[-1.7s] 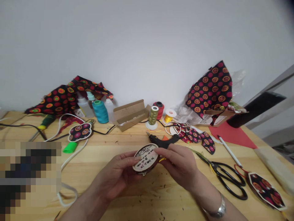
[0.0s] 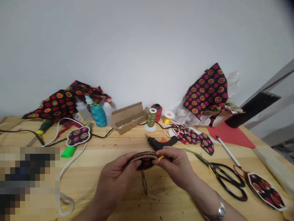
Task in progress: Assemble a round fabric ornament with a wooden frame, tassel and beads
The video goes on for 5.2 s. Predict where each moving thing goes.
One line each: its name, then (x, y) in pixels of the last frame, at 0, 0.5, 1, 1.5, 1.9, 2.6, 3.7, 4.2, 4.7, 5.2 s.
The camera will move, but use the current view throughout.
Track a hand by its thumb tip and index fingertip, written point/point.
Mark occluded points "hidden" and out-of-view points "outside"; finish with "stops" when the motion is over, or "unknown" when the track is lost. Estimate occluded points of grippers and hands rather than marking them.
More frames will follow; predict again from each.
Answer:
round fabric ornament with wooden frame: (144, 161) (141, 164) (139, 167) (137, 167) (137, 168) (138, 168) (139, 163) (142, 160) (142, 162) (143, 162)
green tassel with yellow cord: (162, 158) (161, 159) (159, 161) (156, 161) (155, 162) (155, 160) (153, 151) (151, 150) (150, 152) (151, 153)
left hand: (142, 160)/(145, 153) (142, 158)/(143, 151) (145, 159)/(146, 154) (143, 157)/(145, 155) (143, 156)/(145, 154) (143, 157)/(144, 153) (144, 153)/(147, 150) (148, 152)/(149, 150) (148, 155)/(151, 152) (149, 155)/(152, 152)
right hand: (153, 159)/(150, 160) (150, 162)/(149, 162) (146, 165)/(146, 166) (143, 173)/(142, 164) (147, 167)/(141, 163) (149, 163)/(145, 167) (153, 151)/(154, 158) (156, 150)/(154, 163) (155, 155)/(153, 166) (154, 157)/(153, 167)

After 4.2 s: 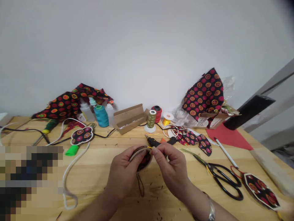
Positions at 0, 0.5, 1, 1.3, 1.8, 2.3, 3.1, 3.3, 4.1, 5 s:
round fabric ornament with wooden frame: (142, 158) (142, 160) (142, 160) (142, 161) (142, 161) (142, 160) (143, 161) (145, 163) (150, 168) (152, 169)
green tassel with yellow cord: (151, 149) (150, 151) (150, 152) (150, 152) (148, 154) (149, 153) (149, 156) (151, 164) (155, 177) (156, 174)
left hand: (147, 151)/(149, 149) (148, 153)/(150, 151) (149, 154)/(151, 151) (149, 155)/(151, 151) (148, 156)/(152, 151) (147, 157)/(152, 152) (148, 160)/(154, 152) (149, 162)/(157, 153) (154, 167)/(163, 162) (151, 167)/(159, 165)
right hand: (155, 149)/(153, 160) (154, 153)/(152, 164) (153, 155)/(152, 164) (153, 156)/(152, 165) (151, 158)/(151, 165) (152, 157)/(152, 166) (150, 157)/(151, 155) (151, 157)/(151, 158) (155, 158)/(159, 163) (156, 155)/(158, 159)

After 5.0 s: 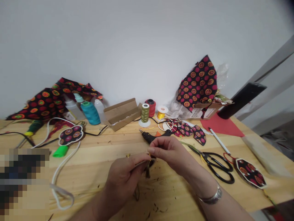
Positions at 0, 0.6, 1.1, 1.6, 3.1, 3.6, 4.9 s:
round fabric ornament with wooden frame: (145, 163) (141, 164) (140, 166) (138, 165) (140, 167) (140, 165) (140, 163)
black hot glue gun: (154, 137) (154, 142) (163, 132) (180, 143) (175, 151) (176, 154) (179, 155)
green tassel with yellow cord: (148, 169) (142, 166) (140, 166) (137, 163) (139, 168) (139, 167) (139, 165)
left hand: (144, 162)/(152, 159) (140, 157)/(142, 154) (138, 159)/(137, 154) (136, 158)/(132, 155) (138, 161)/(137, 158) (140, 160)/(141, 154) (138, 162)/(145, 155)
right hand: (148, 149)/(151, 153) (162, 139)/(155, 139) (169, 139)/(160, 132) (173, 152)/(172, 150) (170, 163)/(176, 161) (168, 165)/(174, 164) (170, 167)/(173, 163)

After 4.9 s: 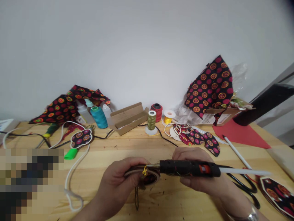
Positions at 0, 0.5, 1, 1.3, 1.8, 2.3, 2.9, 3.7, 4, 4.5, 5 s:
left hand: (143, 172)/(149, 166) (144, 172)/(148, 165) (143, 170)/(147, 164) (143, 170)/(148, 165) (144, 172)/(149, 165) (146, 171)/(151, 166) (142, 171)/(146, 169) stops

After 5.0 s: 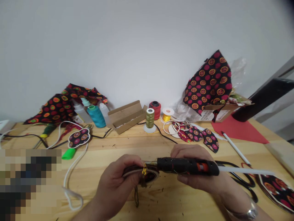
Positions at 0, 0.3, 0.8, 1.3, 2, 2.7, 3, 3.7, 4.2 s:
black hot glue gun: (187, 166) (190, 174) (193, 165) (188, 168) stops
right hand: (177, 179)/(178, 174) (180, 183)/(178, 173) (181, 176)/(181, 171) (178, 180)/(179, 174) (179, 177)/(180, 172) (178, 177)/(178, 174) (178, 178)/(178, 174) (178, 178)/(182, 176) (178, 178)/(183, 177)

